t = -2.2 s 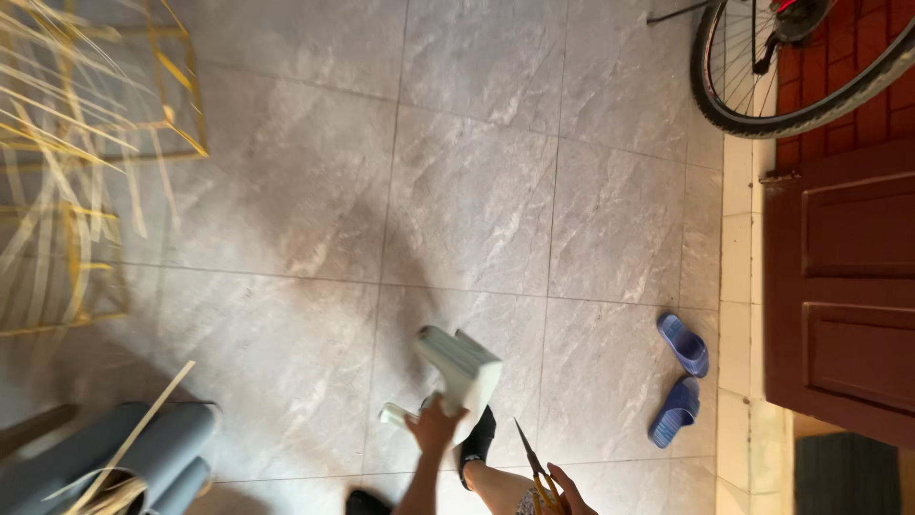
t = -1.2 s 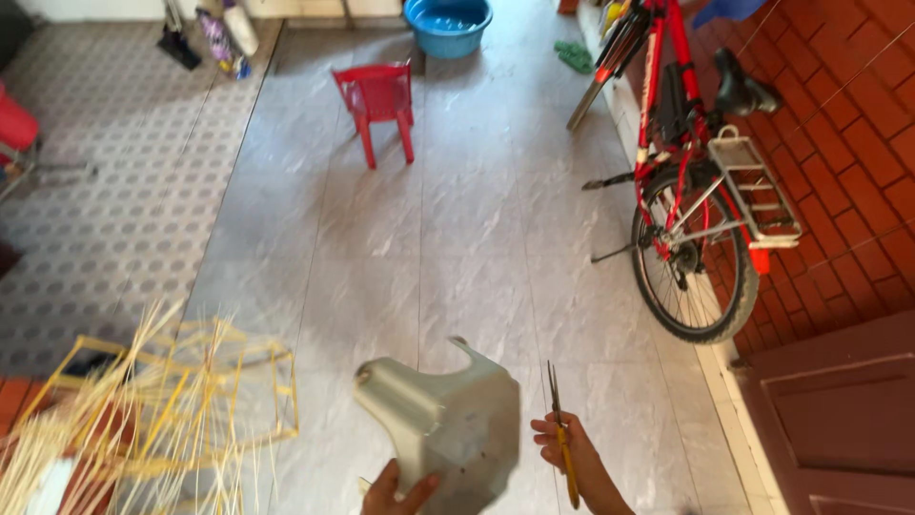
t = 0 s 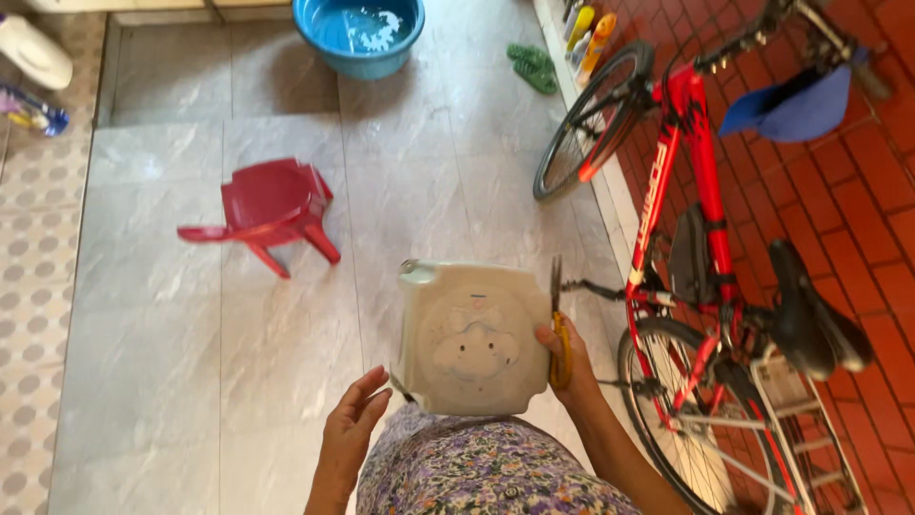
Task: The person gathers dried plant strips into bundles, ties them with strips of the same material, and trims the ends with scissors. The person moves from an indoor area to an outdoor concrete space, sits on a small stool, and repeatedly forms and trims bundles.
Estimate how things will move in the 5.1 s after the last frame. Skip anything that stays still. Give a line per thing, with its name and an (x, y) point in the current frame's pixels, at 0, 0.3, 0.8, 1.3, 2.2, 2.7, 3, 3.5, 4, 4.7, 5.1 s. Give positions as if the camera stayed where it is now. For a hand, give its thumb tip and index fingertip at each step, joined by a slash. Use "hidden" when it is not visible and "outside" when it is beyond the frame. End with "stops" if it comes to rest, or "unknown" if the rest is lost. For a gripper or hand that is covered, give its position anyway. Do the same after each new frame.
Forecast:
light blue plastic stool: (473, 340) (485, 232) (444, 76) outside outside outside outside outside outside outside outside
yellow-handled scissors: (558, 326) (565, 228) (513, 57) outside outside outside outside outside outside outside outside
left hand: (384, 396)/(380, 370) (423, 239)/(410, 219) (401, 76)/(403, 81) outside outside outside outside outside outside outside outside
right hand: (541, 330)/(541, 309) (550, 229)/(549, 220) (504, 54)/(500, 58) outside outside outside outside outside outside outside outside

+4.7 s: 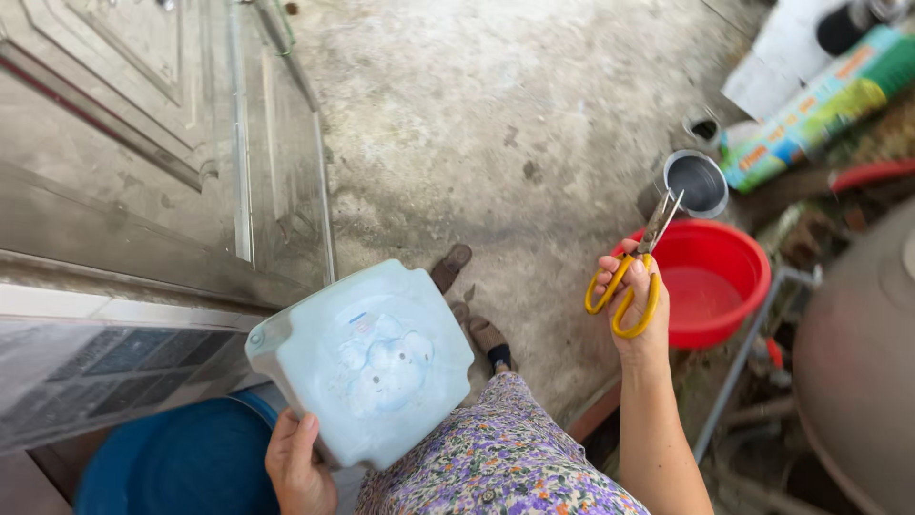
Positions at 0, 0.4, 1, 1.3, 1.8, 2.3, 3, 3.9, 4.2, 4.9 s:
light blue plastic stool: (369, 363) (432, 297) (450, 305) (452, 309) (524, 218) (601, 67) outside outside outside outside
yellow-handled scissors: (638, 265) (582, 170) (538, 148) (507, 190) (601, 184) (674, 77) outside outside outside outside
left hand: (307, 422)/(315, 402) (405, 350)/(406, 346) (438, 355)/(434, 351) (442, 355)/(436, 350) (468, 236)/(470, 236) (560, 50)/(551, 58) outside outside outside outside
right hand: (636, 259)/(628, 245) (583, 168)/(568, 158) (536, 148)/(520, 142) (506, 188)/(484, 187) (593, 183)/(578, 179) (664, 68)/(659, 72) outside outside outside outside

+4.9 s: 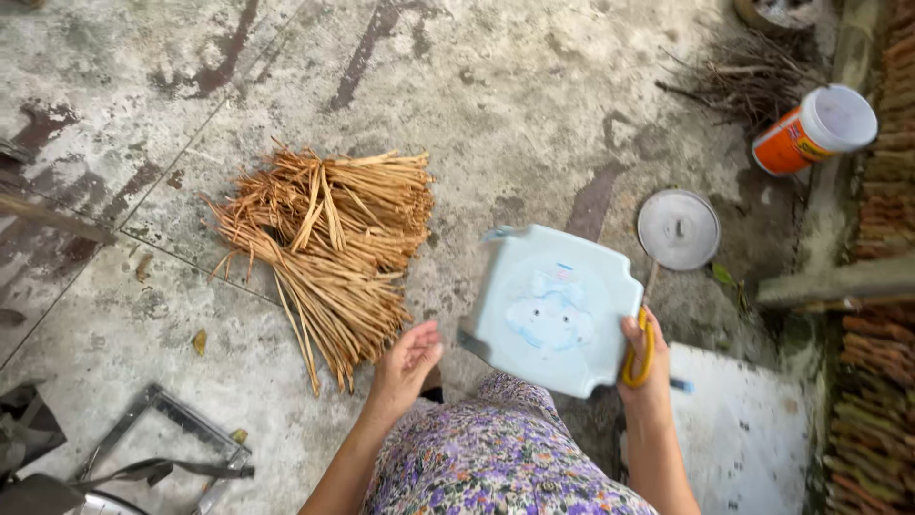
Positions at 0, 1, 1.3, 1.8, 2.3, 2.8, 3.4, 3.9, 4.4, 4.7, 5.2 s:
light blue plastic stool: (553, 309) (478, 37) outside (427, 57) (465, 128) (472, 148) hidden hidden (470, 154) stops
yellow-handled scissors: (642, 323) (533, 50) (503, 32) (490, 82) (471, 101) (444, 60) (444, 36) (491, 38) (481, 99) hidden hidden
bundle of dried plant strips: (350, 186) (350, 186) (350, 186) (350, 186) (350, 186) (350, 186) (332, 197) (345, 178) (365, 72) (391, 35) (408, 37)
single dried tie strip: hidden hidden hidden hidden hidden hidden hidden hidden (350, 92) (390, 59) (413, 58)
left hand: (438, 349)/(435, 327) (444, 131)/(421, 142) (435, 70)/(424, 92) (437, 109)/(424, 132) (494, 164)/(483, 178) (493, 185)/(492, 198) (298, 206)/(284, 221) (326, 178)/(315, 202) (362, 88)/(348, 90) (391, 49)/(376, 49) (404, 38)/(400, 35)
right hand: (628, 319)/(630, 299) (524, 56)/(524, 44) (495, 34)/(497, 33) (479, 81)/(484, 82) (468, 105)/(468, 102) (445, 68)/(436, 59) (448, 45)/(442, 35) (495, 48)/(489, 38) (467, 92)/(468, 95) (434, 28)/(422, 25) (397, 20)/(384, 15)

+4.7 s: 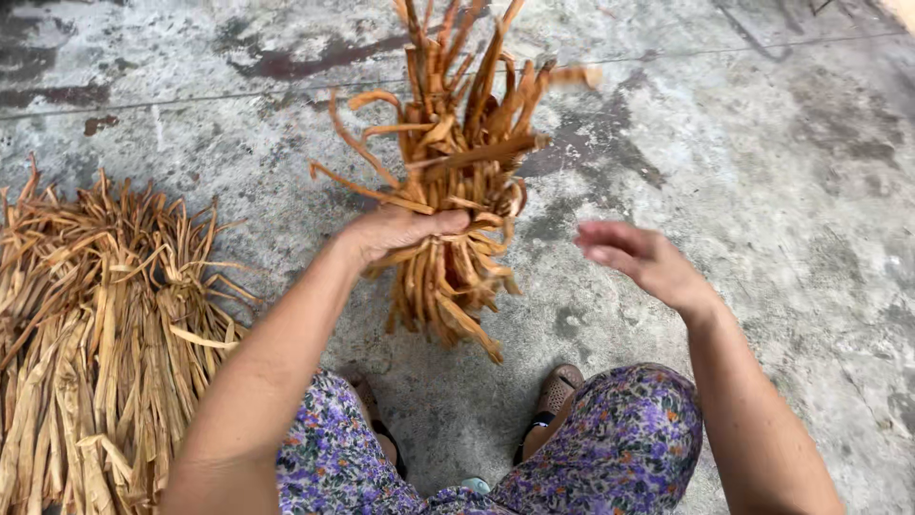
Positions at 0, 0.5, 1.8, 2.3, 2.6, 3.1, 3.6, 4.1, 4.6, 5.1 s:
bundle of dried plant strips: (450, 207) (494, 239) (470, 213) (467, 216) (480, 205) (478, 202) (466, 205) (431, 178) (443, 189) (443, 183)
single dried tie strip: (457, 236) (497, 271) (481, 234) (482, 235) (500, 228) (502, 230) (498, 231) (468, 217) (469, 221) (458, 246)
left hand: (459, 224)/(464, 199) (501, 228)/(526, 212) (486, 178)/(491, 166) (496, 186)/(490, 168) (502, 196)/(495, 179) (494, 192)/(486, 169) (480, 189)/(476, 168) (446, 157)/(442, 139) (460, 172)/(462, 154) (471, 166)/(458, 148)
right hand: (596, 257)/(587, 228) (517, 189)/(516, 161) (505, 252)/(505, 235) (486, 266)/(505, 256) (505, 243)/(513, 236) (513, 227)/(506, 244) (497, 258)/(478, 279) (486, 292)/(484, 320) (491, 253)/(503, 209) (442, 306)/(454, 302)

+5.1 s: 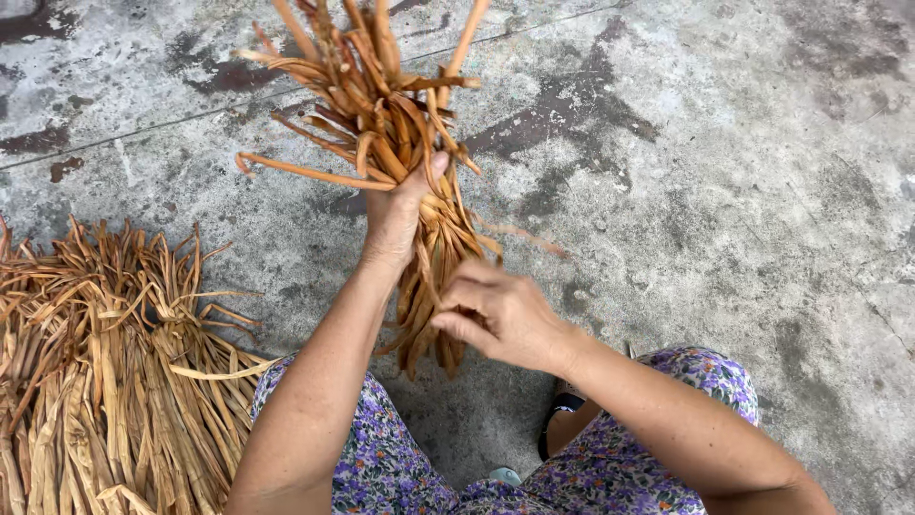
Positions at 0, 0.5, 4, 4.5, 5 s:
bundle of dried plant strips: (415, 186) (356, 183) (558, 205) stops
single dried tie strip: (433, 265) (418, 375) (747, 334) stops
left hand: (444, 162)/(429, 142) (346, 130)/(310, 115) (526, 211)/(490, 25) (511, 180)/(478, 24) (454, 98)/(438, 75)
right hand: (435, 318)/(449, 311) outside/(578, 514) unknown

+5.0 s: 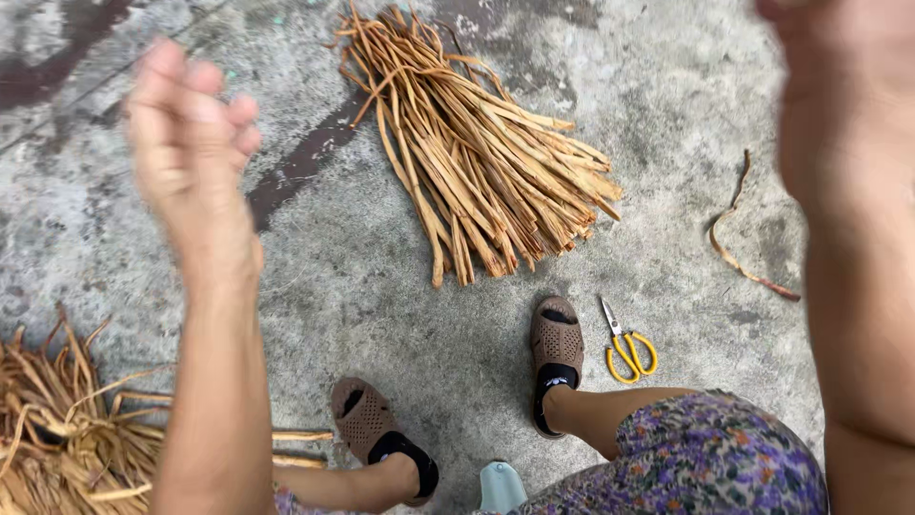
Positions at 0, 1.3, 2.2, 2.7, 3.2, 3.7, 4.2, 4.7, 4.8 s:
bundle of dried plant strips: (475, 154) (469, 192) (514, 108) (528, 104) (522, 115) (522, 120) (522, 124) (526, 115) (520, 116)
left hand: (215, 105)/(180, 63) (499, 218)/(488, 217) (493, 166)/(475, 177) (484, 168)/(472, 179) (490, 164)/(472, 178) (495, 164)/(471, 177) (493, 166)/(471, 179) (491, 184)/(474, 179) (481, 184)/(463, 180)
right hand: (719, 40)/outside (518, 214)/(522, 181) (627, 74)/(649, 48) (558, 114)/(581, 73) (546, 143)/(550, 117) (611, 75)/(622, 71) (642, 60)/(660, 54) (530, 177)/(527, 136) (538, 172)/(539, 134)

